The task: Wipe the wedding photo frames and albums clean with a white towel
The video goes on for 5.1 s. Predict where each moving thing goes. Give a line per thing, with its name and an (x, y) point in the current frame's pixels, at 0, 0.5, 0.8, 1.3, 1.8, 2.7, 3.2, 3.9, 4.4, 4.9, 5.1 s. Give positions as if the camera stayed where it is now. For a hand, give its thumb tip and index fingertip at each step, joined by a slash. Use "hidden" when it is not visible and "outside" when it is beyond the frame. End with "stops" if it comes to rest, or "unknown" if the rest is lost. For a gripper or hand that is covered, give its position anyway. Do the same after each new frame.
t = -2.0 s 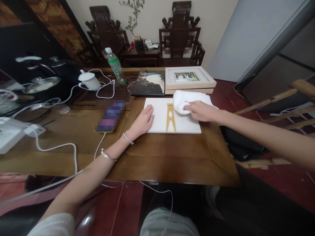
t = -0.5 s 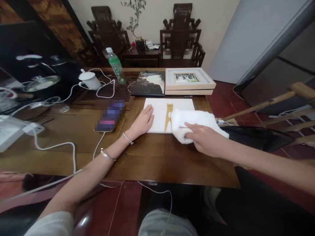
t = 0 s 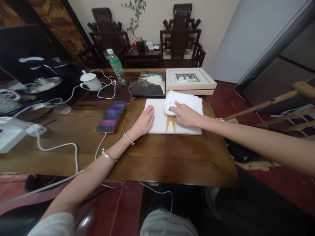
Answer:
folded white towel: (184, 104) (182, 130) (177, 108) (174, 121) (174, 114) (176, 122) (166, 109) (176, 104) (158, 101) (198, 103) (202, 121)
left hand: (154, 116)/(156, 108) (154, 116)/(156, 108) (154, 116)/(156, 108) (153, 116)/(155, 108) (153, 117)/(156, 108) (153, 116)/(156, 109) (146, 106)/(150, 101) (154, 110)/(158, 109) (155, 114)/(159, 110) stops
right hand: (180, 115)/(171, 113) (179, 147)/(167, 145) (175, 120)/(165, 120) (171, 136)/(160, 133) (171, 128)/(159, 125) (173, 135)/(165, 138) (161, 122)/(152, 121) (170, 114)/(163, 115) (153, 103)/(152, 104) (197, 106)/(189, 108) (204, 127)/(196, 131)

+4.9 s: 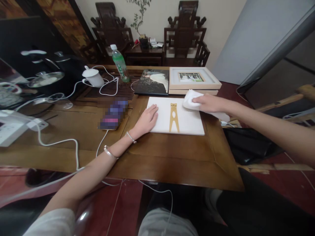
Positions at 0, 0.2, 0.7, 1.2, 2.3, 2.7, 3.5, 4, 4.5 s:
folded white towel: (202, 104) (205, 122) (195, 102) (201, 120) (204, 127) (202, 126) (200, 128) (194, 108) (182, 125)
right hand: (200, 106)/(192, 108) (208, 128)/(199, 132) (198, 111)/(191, 112) (205, 134)/(194, 136) (206, 144)/(190, 143) (203, 140)/(191, 141) (201, 144)/(187, 144) (191, 118)/(182, 117) (181, 144)/(166, 140)

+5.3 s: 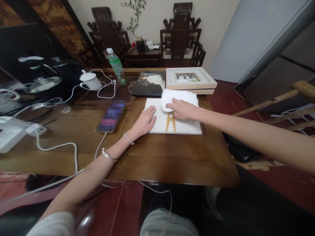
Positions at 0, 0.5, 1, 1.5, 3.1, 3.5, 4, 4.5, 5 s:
folded white towel: (180, 100) (181, 130) (178, 111) (177, 120) (177, 104) (160, 99) (199, 101) (227, 103) (193, 114)
right hand: (177, 110)/(169, 110) (180, 148)/(166, 145) (175, 123)/(164, 123) (176, 136)/(162, 134) (172, 113)/(165, 113) (155, 104)/(152, 105) (195, 103)/(190, 105) (227, 93)/(224, 95) (192, 130)/(178, 126)

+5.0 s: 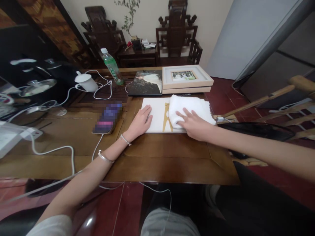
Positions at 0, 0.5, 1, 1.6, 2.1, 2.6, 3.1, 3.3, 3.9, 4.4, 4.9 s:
folded white towel: (190, 112) (189, 110) (187, 103) (191, 116) (176, 105) (175, 119) (172, 109) (173, 125) (170, 103) (172, 123) (171, 103)
right hand: (189, 128)/(175, 125) (195, 121)/(185, 122) (192, 111)/(186, 115) (197, 127)/(188, 130) (178, 120)/(163, 118) (176, 134)/(160, 133) (171, 124)/(158, 120) (172, 146)/(157, 140) (168, 115)/(156, 113) (170, 142)/(157, 138) (167, 115)/(157, 114)

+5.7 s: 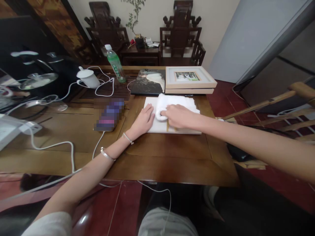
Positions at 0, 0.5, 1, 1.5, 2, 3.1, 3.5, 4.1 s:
folded white towel: (176, 107) (156, 98) (197, 99) (194, 125) (190, 99) (192, 108) (191, 99) (195, 125)
right hand: (170, 117)/(164, 119) (154, 97)/(149, 100) (193, 97)/(186, 97) (205, 137)/(201, 140) (194, 104)/(191, 104) (196, 112)/(195, 111) (191, 103)/(188, 104) (207, 132)/(204, 135)

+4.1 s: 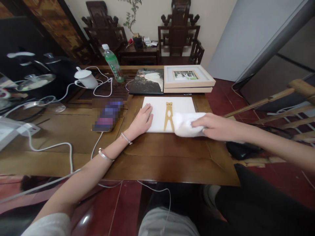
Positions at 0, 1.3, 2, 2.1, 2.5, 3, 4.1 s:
folded white towel: (193, 125) (174, 100) (175, 128) (175, 123) (171, 100) (168, 126) (188, 97)
left hand: (153, 114)/(155, 108) (152, 115)/(154, 108) (151, 114)/(155, 108) (151, 114)/(155, 108) (150, 111)/(153, 106) (143, 105)/(149, 102) (152, 115)/(154, 109)
right hand: (206, 131)/(203, 134) (173, 111)/(161, 110) (173, 147)/(158, 143) (173, 139)/(158, 137) (162, 113)/(157, 111) (166, 141)/(159, 145) (184, 93)/(177, 95)

